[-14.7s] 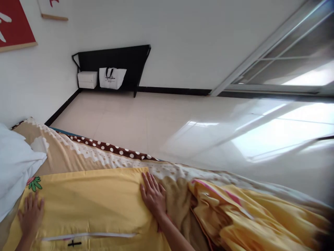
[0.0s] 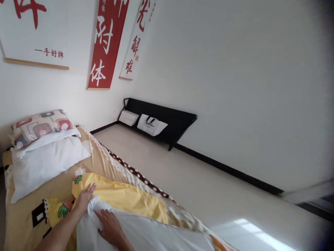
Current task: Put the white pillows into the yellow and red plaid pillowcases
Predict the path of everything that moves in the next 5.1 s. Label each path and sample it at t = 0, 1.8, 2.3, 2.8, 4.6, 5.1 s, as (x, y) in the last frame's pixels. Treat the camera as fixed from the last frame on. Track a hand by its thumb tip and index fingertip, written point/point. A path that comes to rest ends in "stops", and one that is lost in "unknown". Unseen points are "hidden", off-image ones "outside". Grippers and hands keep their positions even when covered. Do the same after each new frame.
yellow pillowcase with fruit print: (107, 195) (83, 208) (83, 211) (86, 210) (86, 205) (83, 201)
white pillow: (146, 236) (157, 229) (152, 243) (153, 248) outside (145, 243)
left hand: (89, 199)/(99, 192) (87, 238)/(88, 241) outside outside (113, 200)/(115, 199) (93, 208)/(97, 206)
right hand: (101, 233)/(94, 212) (115, 203)/(104, 193) outside/(97, 250) outside/(104, 250) (98, 229)/(94, 225) (115, 215)/(113, 204)

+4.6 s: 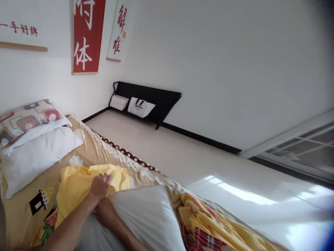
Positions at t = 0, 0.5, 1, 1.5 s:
white pillow: (138, 220) (135, 211) (135, 210) (132, 214)
left hand: (105, 181)/(108, 180) (89, 191)/(92, 189) (103, 194)/(105, 195) (77, 205)/(85, 192)
right hand: (94, 208)/(91, 205) (108, 193)/(106, 185) (96, 204)/(93, 194) (114, 243)/(101, 225)

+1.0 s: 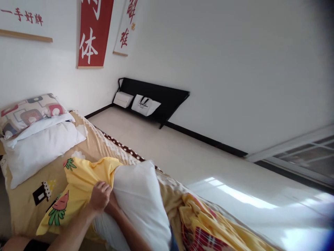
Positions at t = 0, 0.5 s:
left hand: (105, 189)/(107, 190) (79, 198)/(87, 186)
right hand: (98, 199)/(95, 188) (115, 236)/(103, 218)

